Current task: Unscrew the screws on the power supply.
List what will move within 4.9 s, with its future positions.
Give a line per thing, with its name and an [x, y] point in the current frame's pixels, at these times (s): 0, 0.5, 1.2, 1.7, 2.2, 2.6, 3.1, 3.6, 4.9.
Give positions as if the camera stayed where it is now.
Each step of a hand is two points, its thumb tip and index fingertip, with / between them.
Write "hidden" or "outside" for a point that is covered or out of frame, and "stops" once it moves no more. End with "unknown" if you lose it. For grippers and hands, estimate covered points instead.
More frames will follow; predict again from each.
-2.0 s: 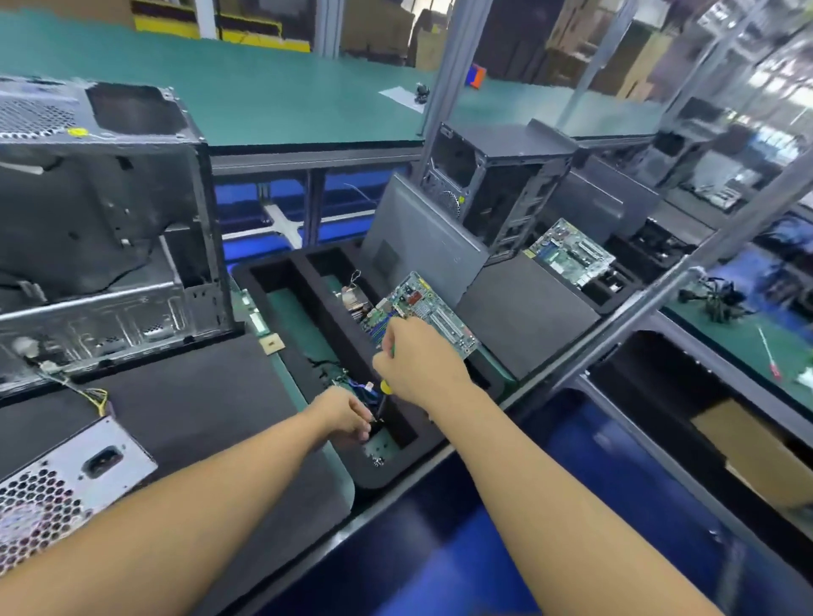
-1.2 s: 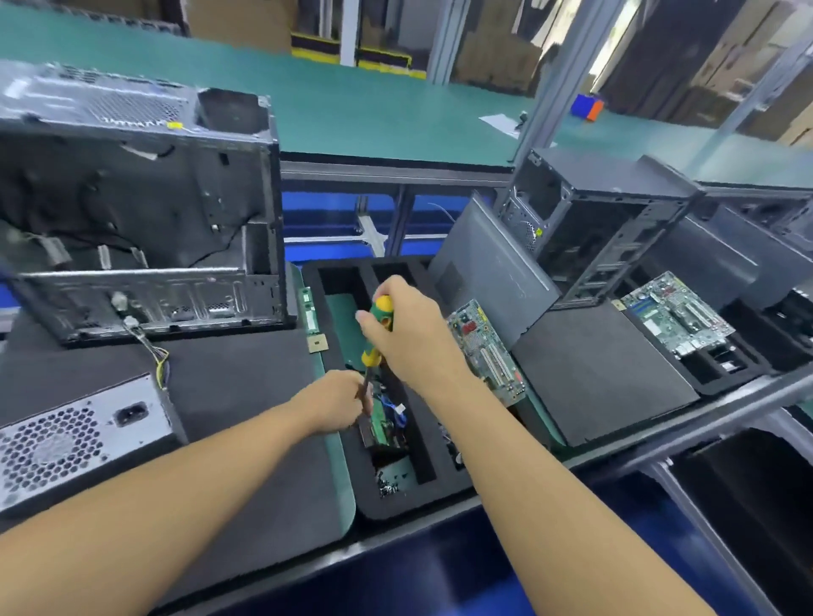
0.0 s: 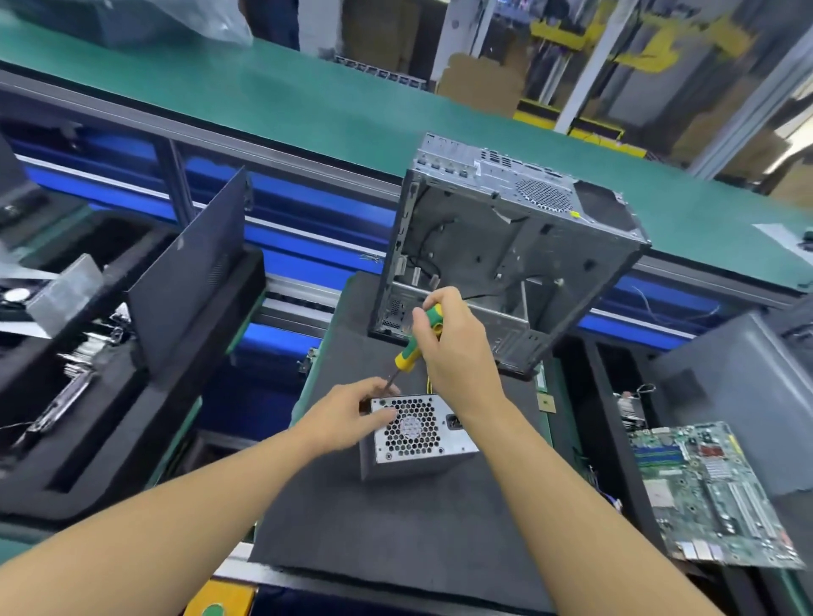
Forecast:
green and yellow screwdriver: [410, 353] [409, 355] [399, 362] stops
left hand: [396, 411]/[396, 397] [397, 414]/[389, 401] [395, 412]/[388, 394] [396, 412]/[392, 391] [412, 415]/[385, 387] [422, 424]/[375, 404] [421, 417]/[367, 395] stops
right hand: [419, 308]/[425, 317] [416, 314]/[422, 321] [400, 326]/[408, 328] [394, 322]/[408, 325] [381, 323]/[412, 332] [392, 334]/[385, 336] [378, 333]/[406, 325] [386, 338]/[386, 332] [398, 333]/[389, 322]

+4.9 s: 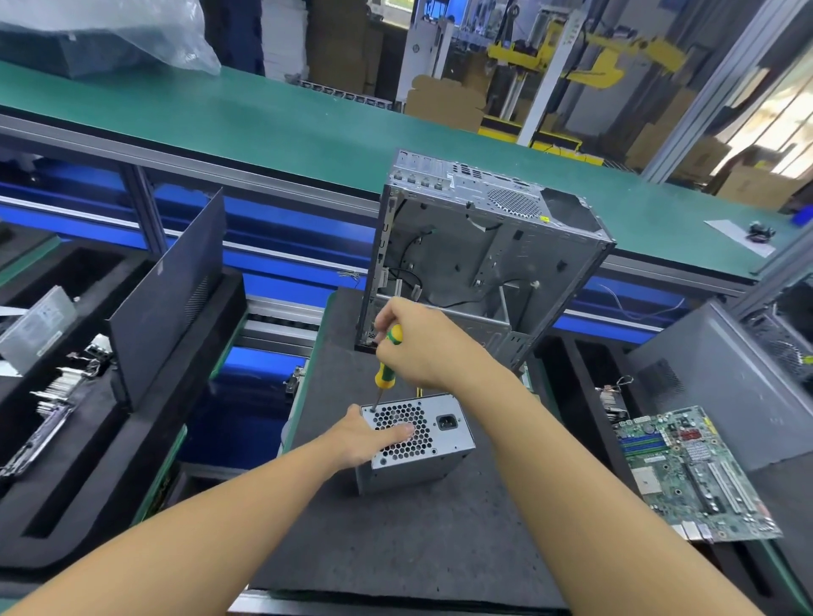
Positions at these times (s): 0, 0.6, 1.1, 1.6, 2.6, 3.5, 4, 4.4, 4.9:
right hand: [388, 340]/[378, 330] [387, 344]/[374, 341] [368, 325]/[408, 332] [388, 347]/[388, 334] [366, 344]/[407, 335] [392, 339]/[390, 330] [375, 336]/[391, 330] [377, 335]/[376, 333] [373, 337]/[365, 330]

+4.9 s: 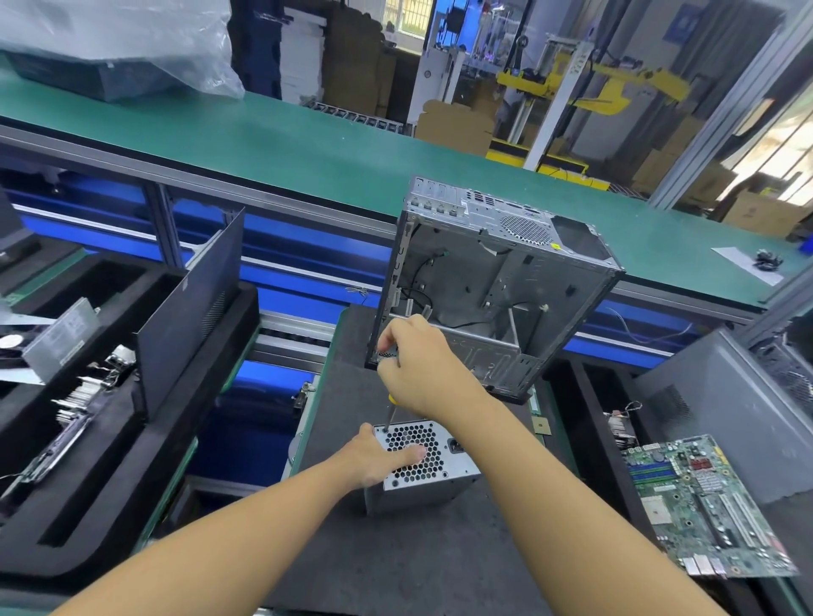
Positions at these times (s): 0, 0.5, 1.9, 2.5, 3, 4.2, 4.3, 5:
green and yellow screwdriver: [393, 399] [393, 398] [396, 399] [398, 397] [399, 397] [412, 406] [416, 402] [411, 408]
left hand: [426, 445]/[364, 421] [427, 446]/[372, 427] [426, 445]/[368, 425] [425, 447]/[374, 429] [428, 445]/[365, 424] [403, 438]/[391, 423] stops
right hand: [389, 357]/[381, 351] [394, 367]/[379, 353] [388, 365]/[397, 359] [388, 359]/[396, 356] [383, 364]/[396, 354] [392, 367]/[404, 358] [399, 347]/[417, 350] [402, 357]/[406, 353]

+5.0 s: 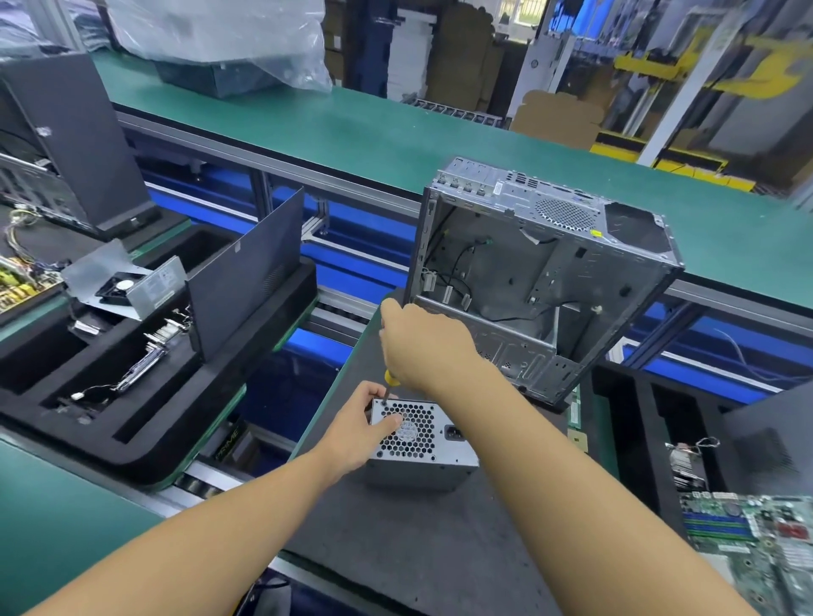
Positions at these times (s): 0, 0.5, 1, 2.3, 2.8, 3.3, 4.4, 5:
green and yellow screwdriver: [391, 378] [388, 376] [386, 389] [396, 378] [411, 370] [424, 354] [801, 604] outside
small screw: hidden hidden hidden [385, 402] [387, 404] [377, 349] outside hidden
left hand: [400, 412]/[388, 399] [399, 413]/[390, 399] [396, 415]/[391, 399] [387, 400]/[367, 405] [386, 399]/[379, 399] [372, 347]/[380, 347] [665, 613]/outside [692, 606]/outside
right hand: [390, 327]/[395, 324] [373, 320]/[393, 315] [365, 323]/[383, 310] [394, 359]/[380, 326] [413, 354]/[405, 340] [427, 343]/[423, 331] outside outside

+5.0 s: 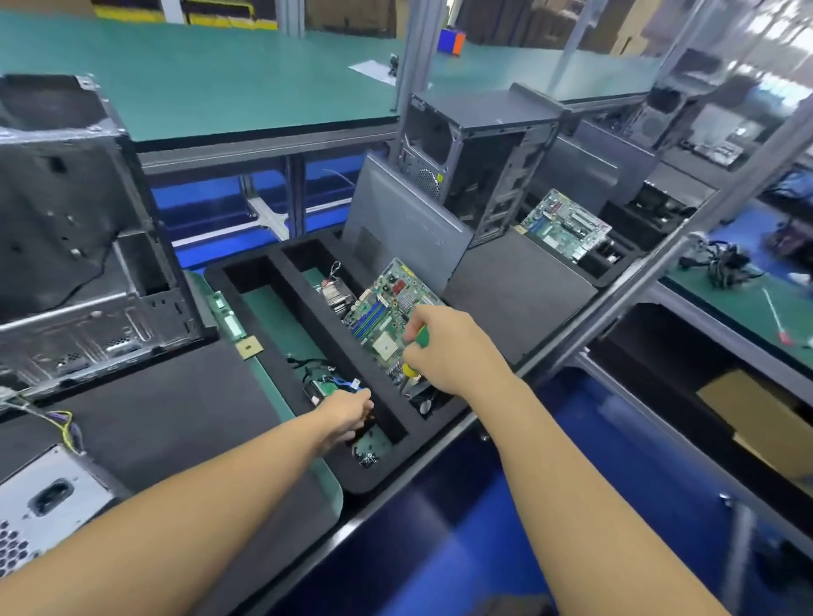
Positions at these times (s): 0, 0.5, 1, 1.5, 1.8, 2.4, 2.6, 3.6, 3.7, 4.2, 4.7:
green and yellow screwdriver: [410, 367] [288, 350] outside outside outside outside outside outside outside outside outside
gray metal power supply: [44, 514] [44, 514] [24, 560] [13, 541] [7, 545] [5, 547] [8, 546] [5, 546] [4, 548] stops
left hand: [366, 392]/[374, 408] [269, 370]/[282, 382] [77, 519]/[56, 418] outside outside outside outside outside outside outside outside
right hand: [414, 345]/[409, 338] [276, 317]/[273, 304] outside outside outside outside outside outside outside outside outside

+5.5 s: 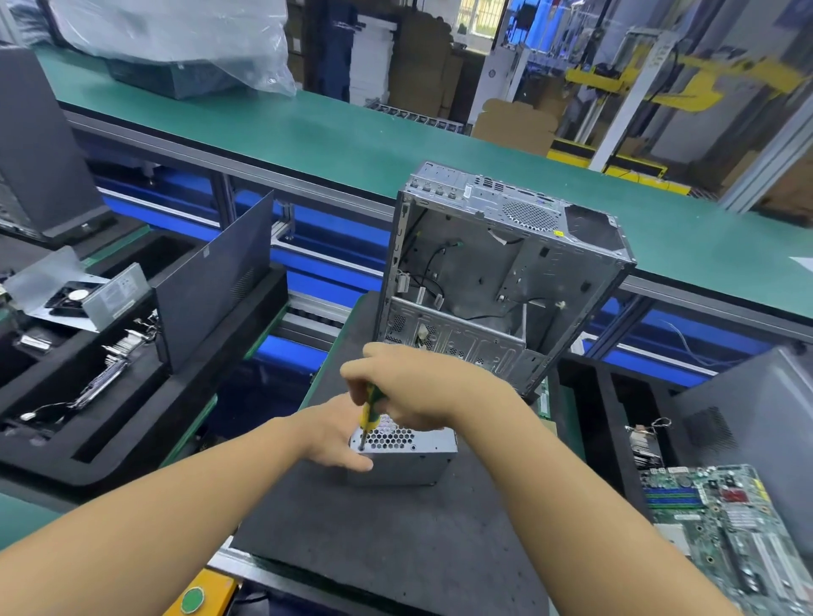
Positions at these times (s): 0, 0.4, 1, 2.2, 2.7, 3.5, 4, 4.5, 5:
green and yellow screwdriver: [370, 413] [367, 417] [372, 410] [368, 412] [356, 414] stops
gray metal power supply: [403, 451] [402, 452] [402, 450] [403, 466] stops
left hand: [375, 462]/[376, 416] [374, 463]/[359, 422] [371, 462]/[349, 422] [364, 470]/[380, 420] [367, 465]/[347, 436] [368, 467]/[376, 416] [366, 466]/[372, 422] [360, 469]/[344, 439] [368, 465]/[364, 428]
right hand: [381, 399]/[364, 401] [343, 374]/[361, 376] [346, 374]/[384, 361] [344, 371]/[394, 384] [363, 398]/[347, 386] [363, 401]/[348, 387] [372, 399]/[352, 395] [348, 373]/[347, 371] [343, 362]/[366, 364]

